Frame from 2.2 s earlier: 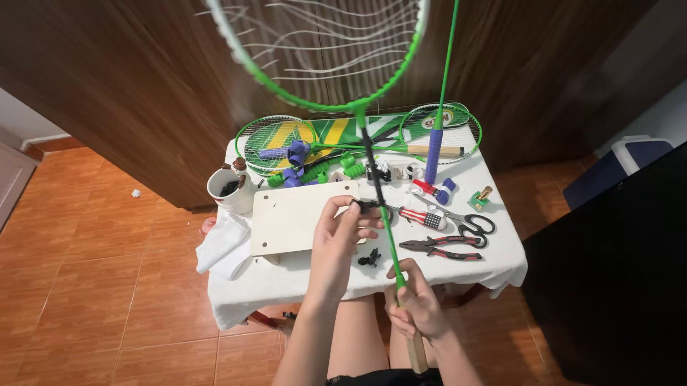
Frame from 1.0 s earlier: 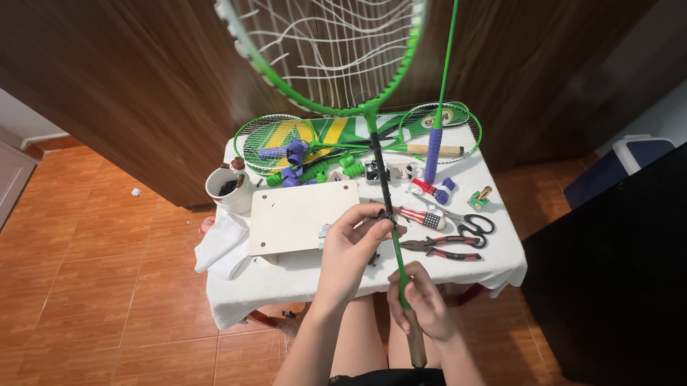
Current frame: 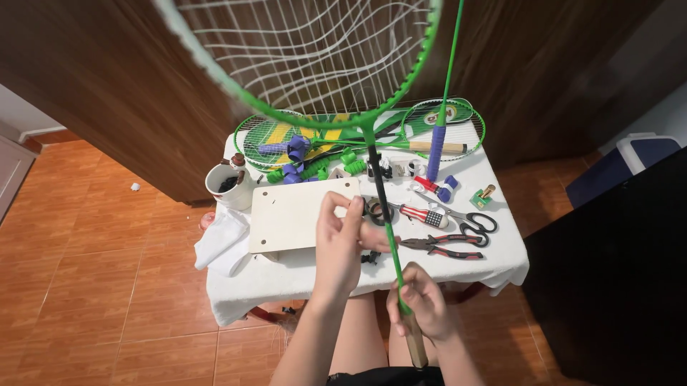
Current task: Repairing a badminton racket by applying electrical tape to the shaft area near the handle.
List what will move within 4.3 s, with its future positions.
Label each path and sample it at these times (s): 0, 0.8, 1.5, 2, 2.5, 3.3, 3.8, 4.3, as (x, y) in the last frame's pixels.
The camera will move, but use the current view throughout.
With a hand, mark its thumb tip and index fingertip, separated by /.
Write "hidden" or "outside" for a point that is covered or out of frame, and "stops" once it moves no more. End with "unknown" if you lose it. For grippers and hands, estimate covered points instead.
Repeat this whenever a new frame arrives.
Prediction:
green and white badminton racket with loose strings: (368, 133) (482, 99) (437, 111) (387, 130) (370, 133) (384, 134) (380, 133) (363, 129)
strip of black electrical tape: (363, 206) (468, 182) (437, 193) (399, 208) (387, 212) (397, 217) (389, 209) (377, 200)
left hand: (357, 200)/(357, 210) (381, 253)/(377, 249) (361, 252)/(360, 252) (397, 234)/(395, 216) (385, 223)/(380, 210) (385, 224)/(392, 222) (385, 217)/(386, 217) (370, 203)/(373, 205)
right hand: (407, 286)/(398, 289) (462, 268)/(446, 267) (444, 274)/(432, 276) (416, 285)/(406, 290) (410, 285)/(401, 290) (428, 293)/(405, 304) (402, 277)/(388, 284) (394, 283)/(388, 273)

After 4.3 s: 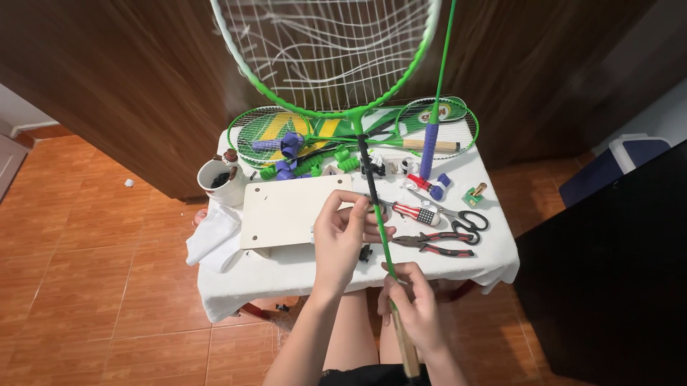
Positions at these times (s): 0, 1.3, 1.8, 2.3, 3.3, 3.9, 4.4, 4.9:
green and white badminton racket with loose strings: (357, 124) (378, 123) (378, 126) (389, 132) (370, 126) (367, 121) (360, 121) (354, 126)
strip of black electrical tape: (371, 197) (387, 207) (387, 210) (391, 214) (371, 204) (369, 199) (371, 197) (364, 198)
left hand: (364, 200)/(367, 202) (384, 224)/(385, 214) (382, 223)/(384, 204) (382, 218)/(376, 222) (361, 209)/(361, 212) (352, 203)/(360, 183) (361, 206)/(366, 197) (359, 202)/(359, 200)
right hand: (388, 280)/(382, 271) (405, 281)/(383, 289) (408, 283)/(385, 293) (396, 296)/(394, 295) (403, 276)/(399, 300) (404, 271)/(387, 269) (392, 263)/(383, 264) (392, 269)/(381, 271)

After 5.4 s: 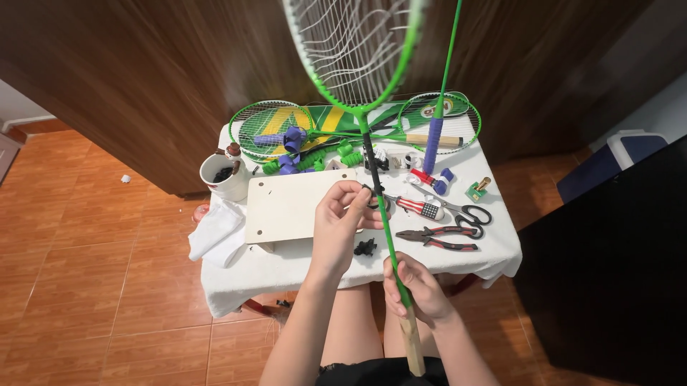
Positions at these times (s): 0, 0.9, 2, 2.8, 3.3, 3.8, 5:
green and white badminton racket with loose strings: (363, 121) (377, 121) (379, 119) (387, 118) (383, 120) (388, 130) (381, 131)
strip of black electrical tape: (372, 190) (389, 189) (379, 187) (396, 193) stops
left hand: (365, 193)/(366, 193) (381, 202)/(381, 184) (371, 192)/(374, 191) (379, 210)/(394, 197) (387, 206)/(383, 198) (387, 204)/(387, 200) (385, 218)/(385, 209)
right hand: (405, 263)/(387, 276) (412, 262)/(395, 278) (412, 258)/(391, 263) (422, 266)/(398, 273) (421, 267)/(398, 276) (422, 293)/(401, 265) (421, 272)/(398, 281)

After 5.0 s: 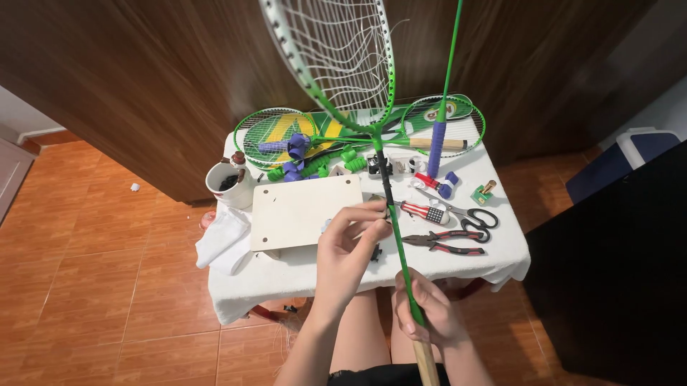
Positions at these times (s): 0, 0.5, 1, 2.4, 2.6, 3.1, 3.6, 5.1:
green and white badminton racket with loose strings: (377, 139) (379, 140) (381, 139) (345, 155) (348, 156) (369, 149) (381, 142) (371, 150)
strip of black electrical tape: (390, 202) (391, 202) (392, 202) (353, 201) (356, 201) (372, 200) (385, 198) (383, 209)
left hand: (381, 227)/(381, 218) (369, 235)/(378, 207) (364, 226)/(384, 210) (353, 203)/(355, 200) (356, 202)/(359, 200) (360, 201)/(368, 199) (374, 204)/(375, 203) (377, 212)/(377, 211)
right hand: (421, 279)/(397, 289) (422, 281)/(398, 288) (425, 280)/(402, 288) (384, 276)/(380, 276) (390, 283)/(380, 290) (408, 273)/(388, 269) (406, 273)/(392, 269) (406, 279)/(391, 280)

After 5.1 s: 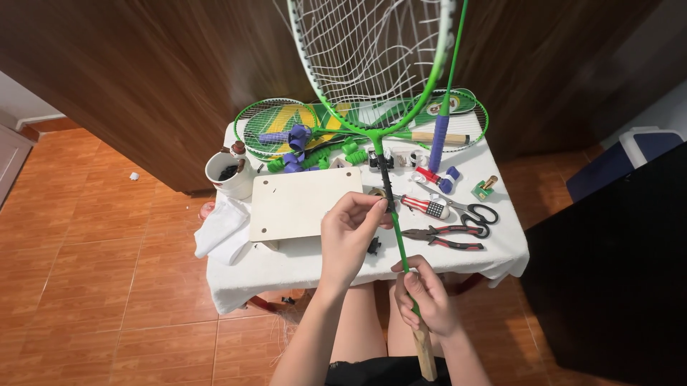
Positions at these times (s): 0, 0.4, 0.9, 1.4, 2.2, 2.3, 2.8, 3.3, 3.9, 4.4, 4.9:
green and white badminton racket with loose strings: (377, 143) (372, 155) (383, 148) (380, 146) (361, 163) (357, 164) (364, 160) (376, 158) (371, 162) (371, 162) (361, 166)
strip of black electrical tape: (389, 203) (381, 199) (387, 196) (391, 200) (370, 202) (368, 202) (371, 204) (386, 202) (381, 205) (385, 203) (373, 202)
left hand: (382, 206)/(382, 205) (377, 201)/(377, 208) (369, 205)/(376, 196) (390, 215)/(386, 194) (365, 201)/(366, 205) (363, 203)/(366, 208) (373, 211)/(373, 192) (381, 222)/(385, 208) (374, 210)/(374, 197) (379, 210)/(381, 207) (366, 200)/(370, 206)
right hand: (409, 274)/(393, 274) (417, 283)/(396, 298) (410, 279)/(398, 264) (412, 278)/(399, 266) (406, 275)/(384, 271) (407, 278)/(382, 272) (399, 274)/(381, 281) (404, 275)/(383, 280) (403, 275)/(380, 278) (400, 270)/(380, 266) (394, 281)/(390, 276)

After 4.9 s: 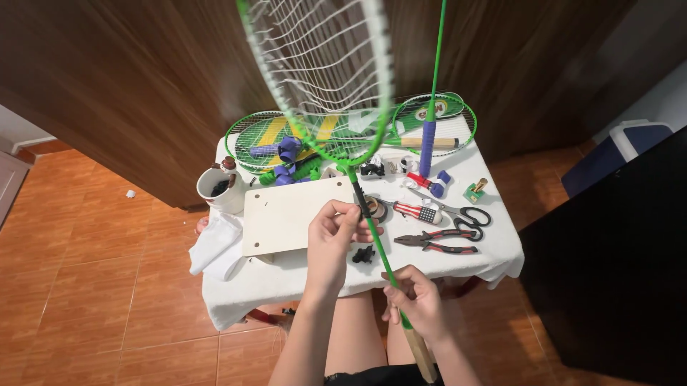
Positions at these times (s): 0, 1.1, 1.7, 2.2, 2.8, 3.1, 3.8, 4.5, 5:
green and white badminton racket with loose strings: (351, 174) (362, 165) (370, 164) (369, 165) (365, 167) (365, 167) (358, 172) (351, 172) (351, 173)
left hand: (355, 208)/(359, 214) (356, 215)/(349, 208) (350, 220)/(363, 199) (353, 220)/(362, 209) (361, 223)/(361, 212) (361, 222)/(363, 207) (368, 225)/(366, 211) (351, 210)/(352, 212) (345, 212)/(344, 213)
right hand: (388, 288)/(385, 283) (401, 274)/(381, 287) (404, 276)/(383, 290) (403, 276)/(383, 290) (403, 278)/(382, 291) (403, 277)/(381, 290) (392, 287)/(380, 269) (394, 283)/(379, 286) (397, 282)/(380, 269)

